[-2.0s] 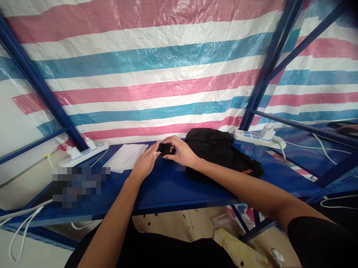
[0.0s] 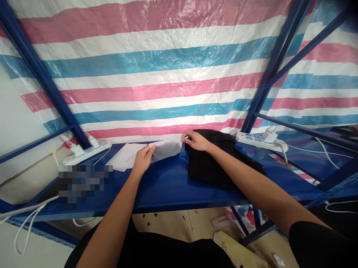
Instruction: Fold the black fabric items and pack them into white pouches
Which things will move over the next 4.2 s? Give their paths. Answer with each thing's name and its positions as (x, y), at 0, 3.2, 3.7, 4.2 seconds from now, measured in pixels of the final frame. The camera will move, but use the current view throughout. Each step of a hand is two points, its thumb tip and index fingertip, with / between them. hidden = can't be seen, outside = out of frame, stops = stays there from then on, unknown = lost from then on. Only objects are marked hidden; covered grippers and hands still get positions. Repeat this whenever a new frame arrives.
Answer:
translucent white pouch: (166, 148) (109, 145) (90, 149) (88, 149)
left hand: (155, 146)/(149, 157) (153, 160)/(155, 154) unknown
right hand: (182, 139)/(182, 140) (121, 141)/(117, 138) (106, 138)/(101, 137) (111, 137)/(110, 131)

